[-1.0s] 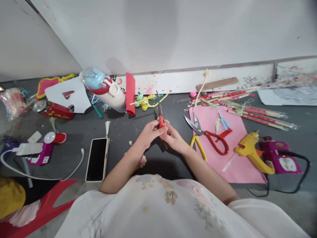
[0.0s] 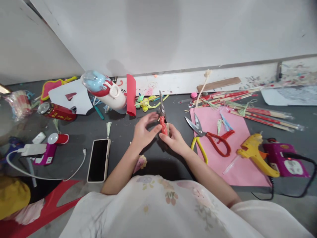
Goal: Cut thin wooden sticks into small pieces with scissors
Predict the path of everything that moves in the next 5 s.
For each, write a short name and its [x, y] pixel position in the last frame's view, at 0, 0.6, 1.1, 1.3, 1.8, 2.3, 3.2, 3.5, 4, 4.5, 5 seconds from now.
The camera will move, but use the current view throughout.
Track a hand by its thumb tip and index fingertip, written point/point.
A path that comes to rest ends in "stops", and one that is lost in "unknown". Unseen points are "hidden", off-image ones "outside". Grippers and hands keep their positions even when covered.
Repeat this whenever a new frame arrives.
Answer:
red-handled metal cutters: [163, 119] [150, 132] [150, 133] [150, 133] [150, 132] [161, 120] [160, 120] [160, 121] [150, 130] stops
thin wooden stick: [148, 101] [134, 115] [133, 116] [133, 116] [134, 115] [143, 104] [142, 106] [139, 109] [134, 114] stops
left hand: [161, 126]/[157, 115] [135, 116]/[137, 113] [132, 119]/[136, 115] [132, 120]/[137, 116] [134, 119]/[138, 115] [166, 131]/[164, 123] [168, 133]/[169, 124] [160, 129]/[157, 117] [136, 116]/[137, 113] [134, 117]/[137, 114] [134, 118]/[138, 114]
right hand: [159, 134]/[162, 130] [153, 150]/[158, 141] [153, 151]/[156, 140] [153, 152]/[156, 140] [153, 150]/[159, 142] [158, 137]/[160, 130] [157, 136]/[158, 129] unknown

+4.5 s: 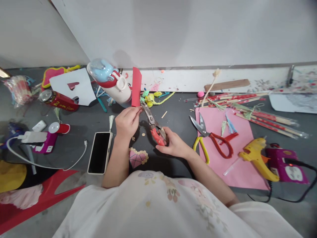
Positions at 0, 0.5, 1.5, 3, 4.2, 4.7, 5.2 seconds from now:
red-handled metal cutters: [154, 128] [155, 127] [167, 117] [157, 124] [165, 118] [163, 120] [162, 123]
thin wooden stick: [139, 110] [139, 110] [147, 96] [144, 106] [142, 110] [141, 111] [153, 121]
left hand: [140, 112]/[143, 109] [140, 112]/[143, 109] [176, 129]/[174, 121] [145, 110]/[146, 106] [145, 109]/[148, 108] [145, 110]/[146, 112] [164, 123]/[155, 131]
right hand: [156, 147]/[161, 137] [157, 147]/[162, 137] [163, 133]/[162, 128] [158, 143]/[163, 139] [167, 135]/[162, 133] [162, 134]/[163, 132] [161, 132]/[163, 136]

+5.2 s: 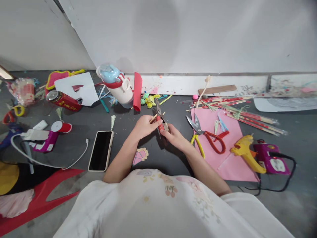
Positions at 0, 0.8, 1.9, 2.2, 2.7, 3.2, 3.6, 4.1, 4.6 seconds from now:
red-handled metal cutters: [161, 120] [158, 122] [151, 129] [156, 125] [162, 116] [163, 119] [161, 121] [155, 127] [155, 126]
thin wooden stick: [154, 118] [148, 112] [141, 107] [142, 108] [155, 120] [155, 120] [143, 105] [142, 106] [143, 108]
left hand: [163, 120]/[154, 128] [153, 109]/[154, 121] [147, 109]/[146, 106] [146, 107]/[145, 111] [163, 119]/[156, 127] [162, 118]/[159, 123] [142, 106]/[146, 109] [142, 108]/[145, 109] [143, 110]/[146, 111]
right hand: [160, 129]/[162, 133] [160, 130]/[162, 136] [155, 142]/[161, 137] [157, 134]/[161, 132] [161, 129]/[163, 126] [163, 126]/[163, 126] [161, 131]/[161, 130] [157, 137]/[157, 132] [158, 136]/[157, 132]

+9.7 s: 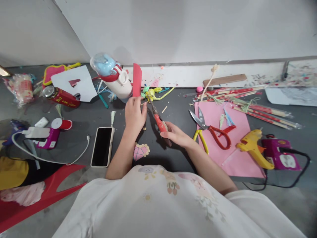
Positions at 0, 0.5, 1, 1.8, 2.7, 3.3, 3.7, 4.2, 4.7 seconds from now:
red-handled metal cutters: [158, 119] [165, 113] [166, 112] [166, 113] [156, 120] [156, 121] [157, 120] [165, 113] [166, 112]
thin wooden stick: [144, 104] [148, 97] [149, 94] [148, 96] [142, 103] [142, 104] [144, 101] [147, 95] [147, 94]
left hand: [146, 103]/[145, 101] [168, 117]/[167, 121] unknown
right hand: [159, 133]/[161, 130] [163, 126]/[164, 127] [163, 126]/[162, 120] [163, 126]/[163, 125] [157, 140]/[162, 131] [157, 140]/[164, 133] [157, 137]/[164, 131] [163, 127]/[162, 123] [164, 127]/[162, 122]

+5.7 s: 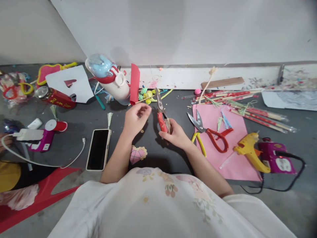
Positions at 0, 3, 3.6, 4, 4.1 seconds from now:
left hand: [152, 110]/[151, 108] [171, 123]/[169, 120] [171, 123]/[171, 119] stops

